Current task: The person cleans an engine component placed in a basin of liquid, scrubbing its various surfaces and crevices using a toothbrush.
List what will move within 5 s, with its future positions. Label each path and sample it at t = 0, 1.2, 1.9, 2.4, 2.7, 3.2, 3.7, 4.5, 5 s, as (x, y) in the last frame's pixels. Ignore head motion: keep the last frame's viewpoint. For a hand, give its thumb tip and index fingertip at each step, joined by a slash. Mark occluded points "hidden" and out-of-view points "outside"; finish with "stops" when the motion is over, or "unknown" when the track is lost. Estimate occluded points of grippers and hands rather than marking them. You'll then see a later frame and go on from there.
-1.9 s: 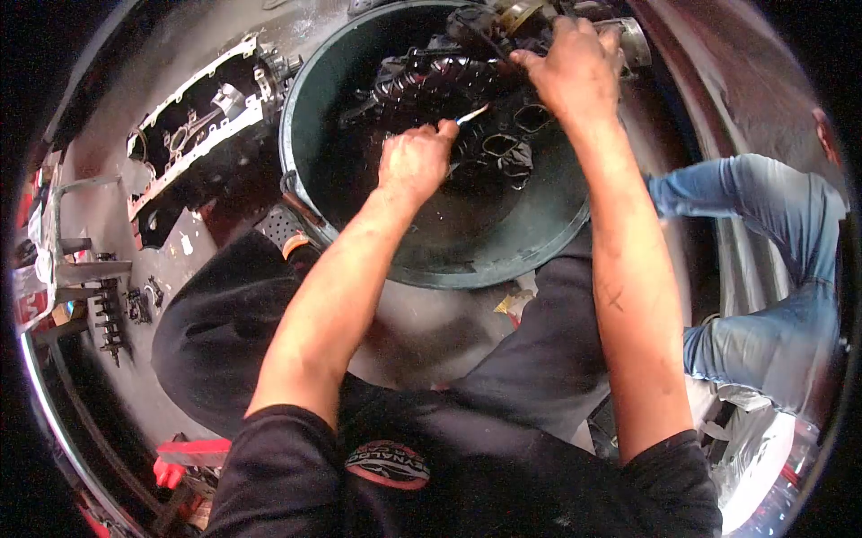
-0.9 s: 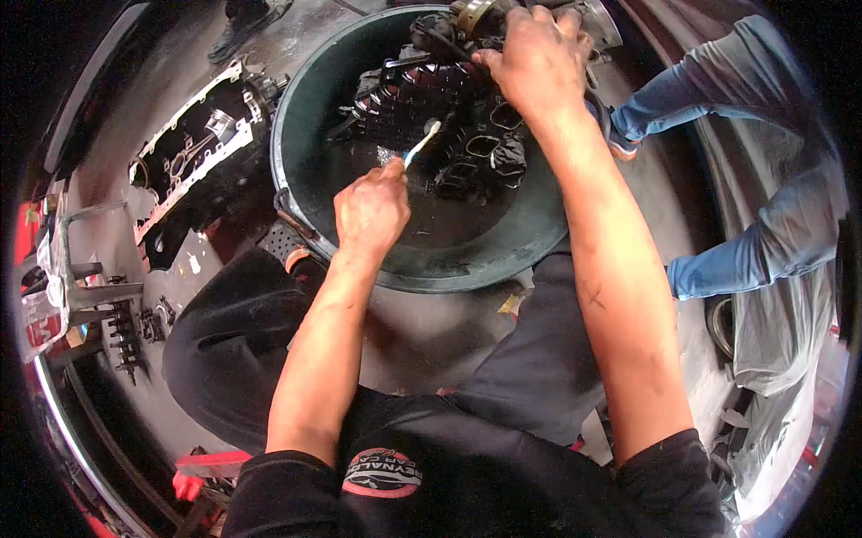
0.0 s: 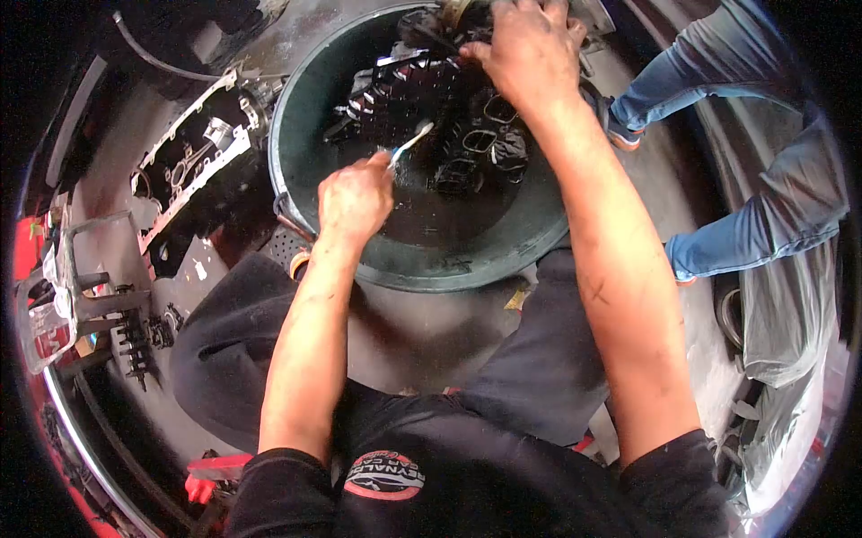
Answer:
white and blue toothbrush: (407, 145) (404, 167) (420, 132) (427, 152) (432, 128) (415, 142) (452, 132) (442, 132) (449, 124)
black engine intake manifold: (451, 94) (442, 92) (453, 92) (449, 90) (440, 91) (440, 91) (433, 96) (411, 92) (414, 87)
left hand: (388, 169)/(386, 160) (384, 191)/(388, 175) (398, 157)/(397, 145) (417, 174)/(408, 166) (413, 153)/(415, 140) (399, 165)/(396, 153) (441, 157)/(440, 167) (431, 153)/(428, 146) (440, 150)/(444, 133)
right hand: (484, 42)/outside (476, 40)/(501, 0) (483, 40)/(509, 3) (484, 39)/outside (479, 42)/outside (481, 42)/outside (467, 46)/(502, 5) (463, 58)/(495, 17) (475, 53)/(508, 7)

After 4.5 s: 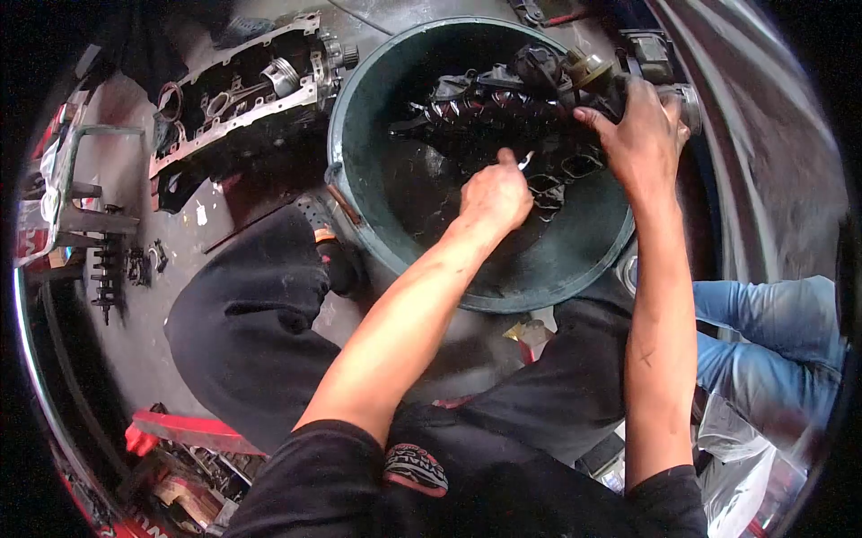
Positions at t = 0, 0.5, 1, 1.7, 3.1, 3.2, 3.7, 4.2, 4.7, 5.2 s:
white and blue toothbrush: (524, 161) (530, 156) hidden hidden (557, 186) (551, 182) (550, 183) (539, 191) (542, 189) (529, 195)
black engine intake manifold: (525, 118) (524, 113) (536, 118) (548, 132) (583, 129) (587, 133) (592, 134) (584, 145) (584, 141) (574, 139)
left hand: (509, 178)/(504, 170) (516, 178)/(520, 162) (528, 169)/(526, 165) (421, 195)/(418, 191) (543, 201)/(536, 190) (539, 200)/(536, 187) (542, 195)/(536, 179) (542, 202)/(525, 193) (534, 209)/(515, 207) (521, 212)/(516, 229)
right hand: (587, 110)/(627, 88) (594, 109)/(637, 82) (594, 114)/(637, 88) (602, 104)/(644, 78) (601, 96)/(642, 81) (606, 91)/(643, 77) (614, 92)/(645, 78) (624, 94)/(644, 80) (621, 101)/(653, 88) (622, 104)/(658, 90)

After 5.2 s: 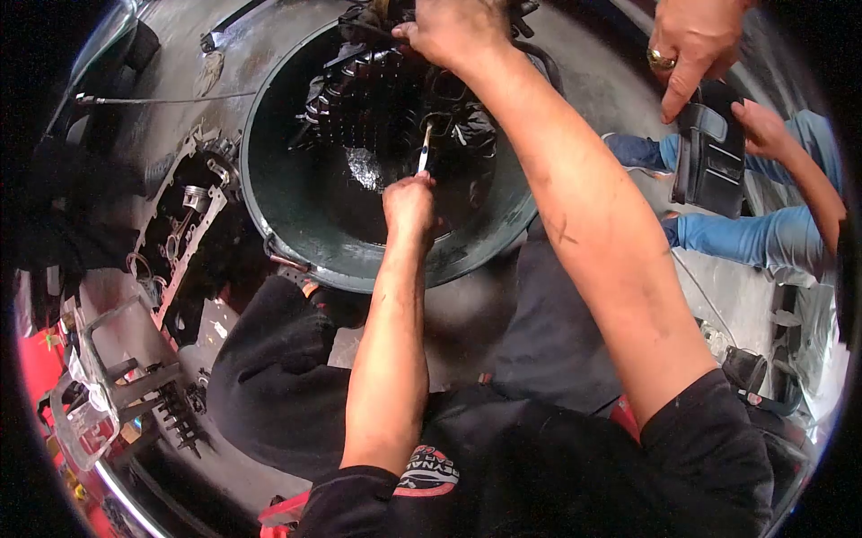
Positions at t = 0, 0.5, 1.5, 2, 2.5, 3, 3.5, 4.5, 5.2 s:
white and blue toothbrush: (424, 153) (425, 181) (421, 157) (413, 161) (420, 146) (428, 151) (424, 154) (416, 158) (426, 158)
black engine intake manifold: (397, 86) (399, 85) (397, 91) (398, 89) (394, 94) (388, 95) (385, 91) (375, 98) (383, 90)
left hand: (426, 173)/(436, 189) (429, 205)/(422, 217) (421, 182)/(411, 192) (411, 188)/(414, 205) (417, 164)/(408, 172) (426, 169)/(414, 181) (434, 161)/(428, 160) (419, 181)/(412, 197) (370, 210)/(368, 213)
right hand: (410, 22)/outside (411, 18)/outside (404, 19)/outside (402, 23)/outside (401, 27)/outside (393, 29)/outside (396, 29)/outside (386, 46)/outside (407, 30)/outside

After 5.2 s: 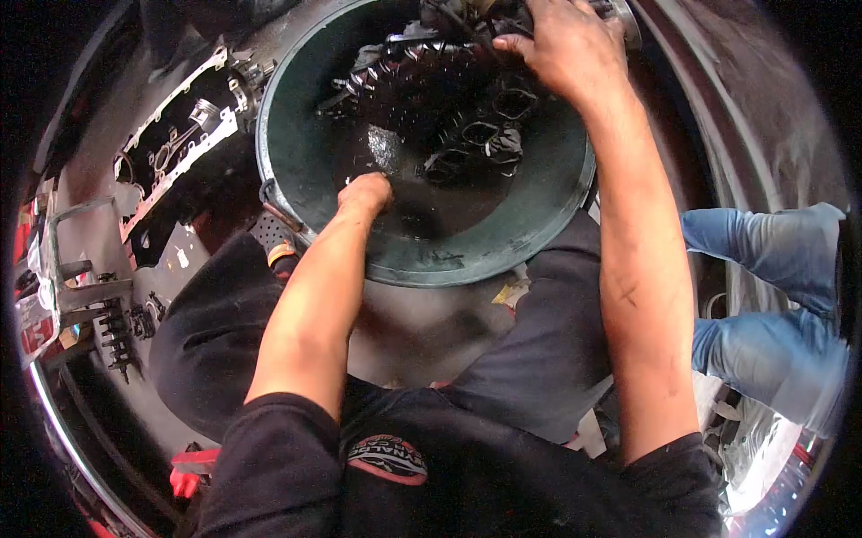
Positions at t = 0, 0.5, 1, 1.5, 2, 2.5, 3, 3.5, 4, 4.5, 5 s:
white and blue toothbrush: (461, 161) (469, 164) (466, 149) (462, 153) (506, 137) (509, 140) (455, 189) (432, 167) (450, 149) (440, 156) (421, 182)
black engine intake manifold: (461, 81) (453, 80) (450, 83) (447, 82) (455, 80) (456, 76) (451, 83) (469, 78) (475, 81) (481, 79) (469, 81)
left hand: (378, 187)/(373, 189) (455, 184)/(453, 184) (455, 161)/(445, 171) (448, 168)/(441, 177) (489, 165)/(480, 132) (488, 173)/(483, 129) (436, 217)/(437, 202) (424, 187)/(416, 189) (440, 159)/(437, 167) (432, 173)/(425, 172) (412, 205)/(399, 209)
right hand: (514, 34)/outside (515, 35)/(545, 4) (505, 35)/outside (503, 34)/outside (507, 34)/outside (521, 36)/(548, 4) (509, 28)/outside (527, 27)/(560, 5) (524, 26)/(552, 9) stops

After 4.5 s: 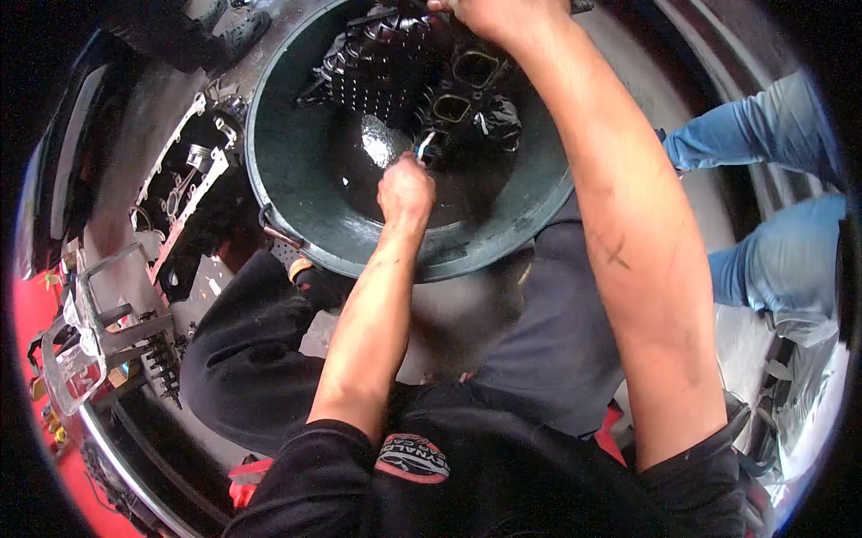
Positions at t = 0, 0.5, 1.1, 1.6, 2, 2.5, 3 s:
white and blue toothbrush: (424, 147) (410, 177) (426, 155) (423, 160) (426, 155) (426, 155) hidden
black engine intake manifold: (420, 62) (411, 68) (400, 69) (392, 72) (390, 73) (408, 68) (424, 72)
left hand: (419, 166)/(414, 166) (405, 201)/(395, 207) (417, 172)/(415, 178) (420, 180)/(412, 186) (423, 169)/(415, 174) (412, 172)/(407, 179) (363, 197)/(359, 199)
right hand: outside outside (429, 0)/outside (419, 6)/outside (414, 7)/outside (424, 6)/outside outside

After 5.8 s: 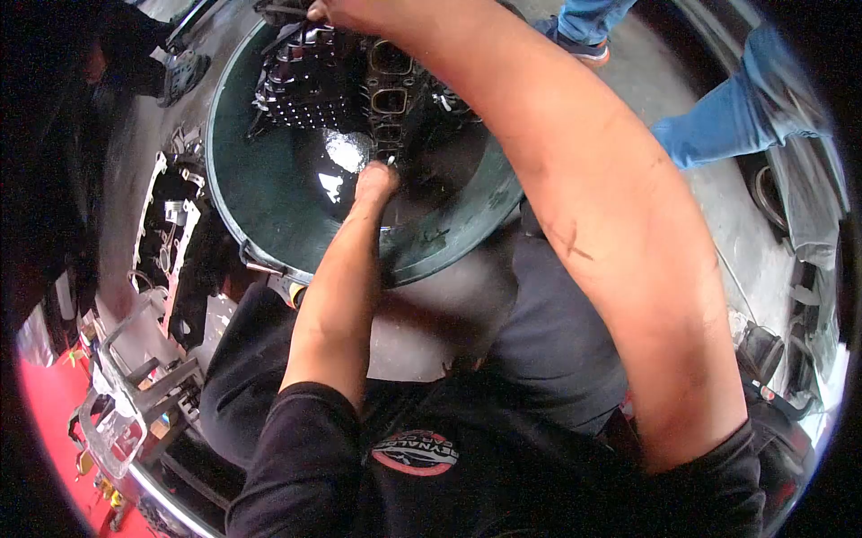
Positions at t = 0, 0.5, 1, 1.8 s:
black engine intake manifold: (356, 70) (349, 72) (353, 76) (317, 89)

